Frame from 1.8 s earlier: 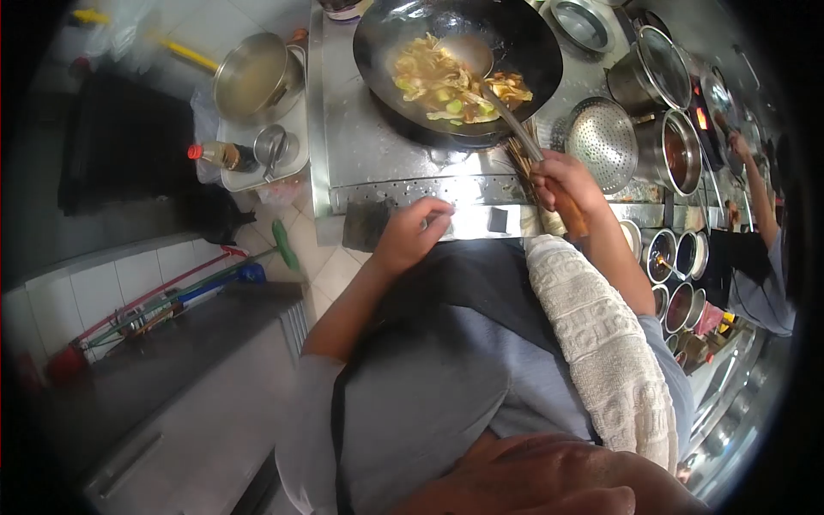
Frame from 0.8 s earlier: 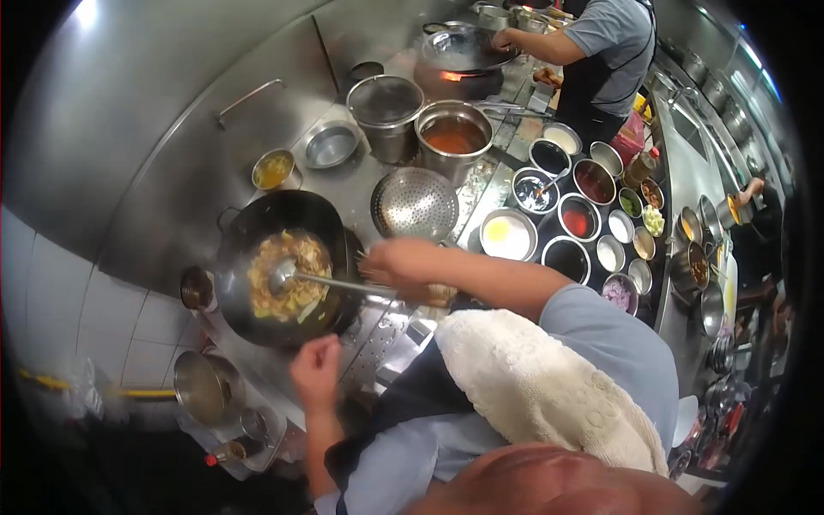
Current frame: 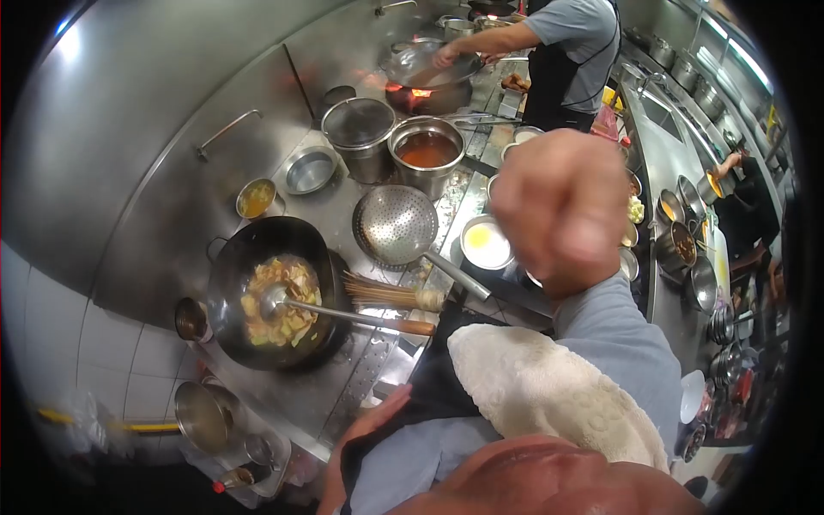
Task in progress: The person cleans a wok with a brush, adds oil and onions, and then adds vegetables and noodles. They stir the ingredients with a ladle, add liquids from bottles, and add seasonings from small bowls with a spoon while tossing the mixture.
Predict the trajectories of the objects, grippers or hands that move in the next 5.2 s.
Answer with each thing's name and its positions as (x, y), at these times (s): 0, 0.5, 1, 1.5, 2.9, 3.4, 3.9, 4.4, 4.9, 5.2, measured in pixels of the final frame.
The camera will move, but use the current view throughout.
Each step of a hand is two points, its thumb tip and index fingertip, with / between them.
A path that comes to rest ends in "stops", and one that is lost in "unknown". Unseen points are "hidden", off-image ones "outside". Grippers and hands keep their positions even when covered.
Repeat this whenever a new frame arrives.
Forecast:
long metal ladle with wooden grip: (340, 314) (340, 314) (340, 324) (309, 309) (337, 310) (337, 310) (337, 310) (335, 312) (314, 295) (305, 318)
left hand: (388, 426)/(411, 396) (395, 425)/(412, 399) (388, 419)/(398, 407) (412, 394)/(413, 393) (348, 346)/(339, 337) (384, 372)/(385, 360) (392, 413)/(407, 383) (378, 417)/(382, 408) (379, 391)/(378, 391) (361, 381)/(355, 377)
right hand: (612, 254)/(607, 212) (420, 386)/(399, 387) (433, 358)/(421, 353) (372, 319)/(360, 306) (382, 200)/(360, 185) (526, 285)/(559, 275) (410, 382)/(389, 380) (399, 318)/(379, 298) (377, 308)/(371, 299) (384, 308)/(368, 297)

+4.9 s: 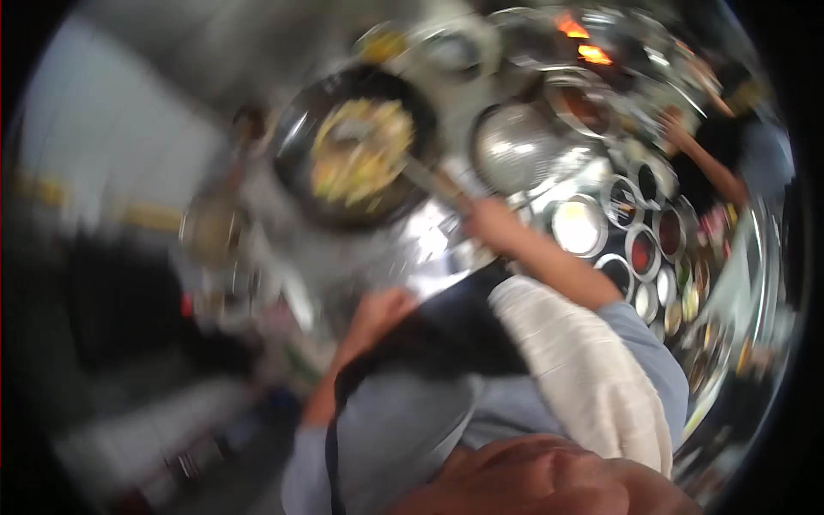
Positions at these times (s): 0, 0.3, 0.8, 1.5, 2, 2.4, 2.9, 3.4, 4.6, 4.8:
long metal ladle with wooden grip: (412, 169) (387, 185) (389, 117) (387, 144) (420, 170) (432, 180) (416, 161) (457, 172) (386, 149) (396, 163)
left hand: (412, 300)/(408, 297) (403, 280)/(398, 272) (408, 211)/(404, 205) (413, 266)/(413, 255) (410, 283)/(412, 282) (538, 259)/(499, 271) (424, 256)/(419, 244) (398, 251)/(392, 239) (431, 258)/(428, 246) (428, 273)/(425, 265)
right hand: (464, 219)/(462, 206) (472, 224)/(460, 203) (436, 167)/(432, 147) (447, 182)/(432, 160) (468, 209)/(463, 194) (464, 222)/(463, 198) (460, 214)/(457, 198) (523, 210)/(508, 192) (464, 157)/(438, 138) (490, 155)/(455, 142)

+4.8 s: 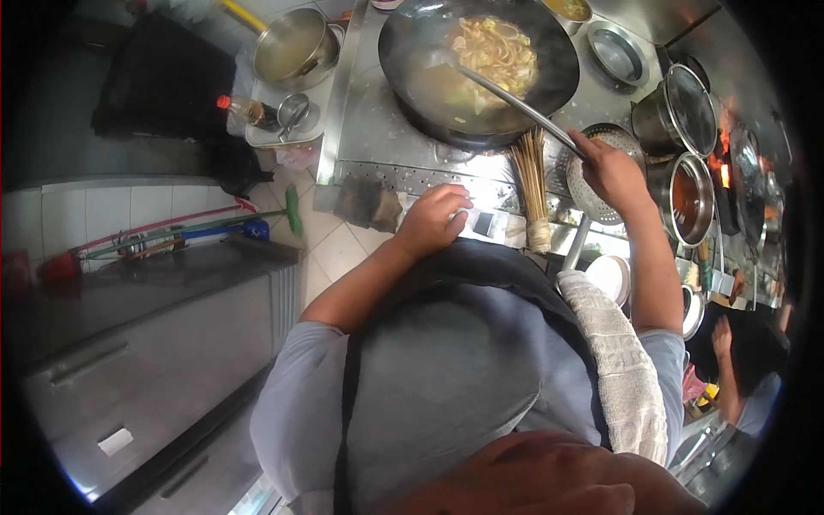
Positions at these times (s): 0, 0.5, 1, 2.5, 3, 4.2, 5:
long metal ladle with wooden grip: (511, 100) (566, 134) (538, 168) (533, 125) (521, 108) (598, 100) (652, 104)
left hand: (463, 214)/(467, 206) (431, 216)/(436, 208) (432, 216)/(441, 208) (474, 169)/(484, 155) (479, 155)/(484, 143) (429, 230)/(446, 233) (425, 235)/(428, 230)
right hand: (594, 166)/(575, 128) (651, 213)/(631, 172) (580, 273)/(579, 230) (565, 208)/(569, 177) (570, 191)/(568, 156) (576, 185)/(577, 183) (632, 155)/(638, 152)

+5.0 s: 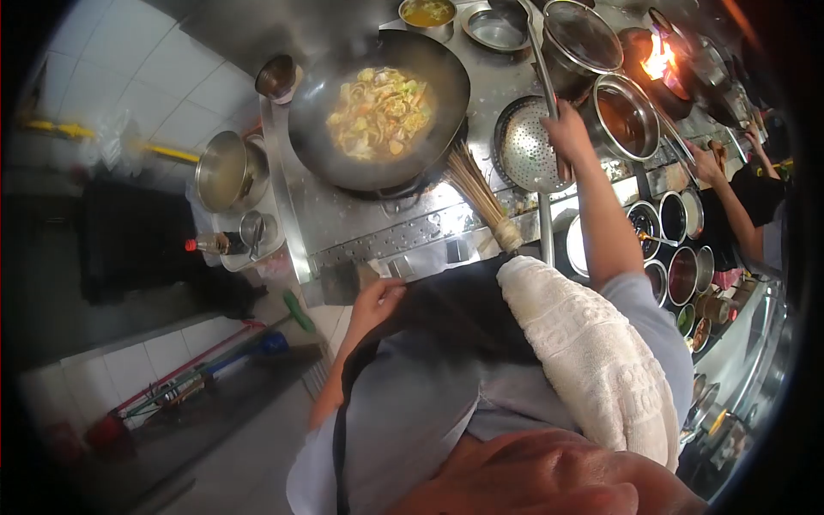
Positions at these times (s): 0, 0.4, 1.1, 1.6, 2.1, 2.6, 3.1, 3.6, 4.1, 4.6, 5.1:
long metal ladle with wooden grip: (539, 58) (516, 47) (513, 34) (532, 51) (513, 101) (503, 163) (505, 171) (480, 174) (506, 146) (461, 147) (470, 181)
left hand: (399, 291)/(401, 284) (394, 332)/(394, 326) (398, 329)/(398, 325) (420, 283)/(418, 274) (422, 200)/(419, 182) (439, 253)/(447, 260) (441, 323)/(437, 324) (451, 303)/(449, 296) (437, 293)/(435, 286) (418, 201)/(417, 187) (93, 337)/(53, 302)
right hand: (546, 116)/(552, 109) (522, 60)/(527, 66) (520, 61)/(524, 67) (552, 97)/(553, 80) (509, 186)/(520, 172) (510, 250)/(519, 241) (515, 264)/(519, 253) (508, 267)/(515, 252) (518, 243)/(524, 231) (485, 231)/(491, 217) (502, 266)/(507, 247)

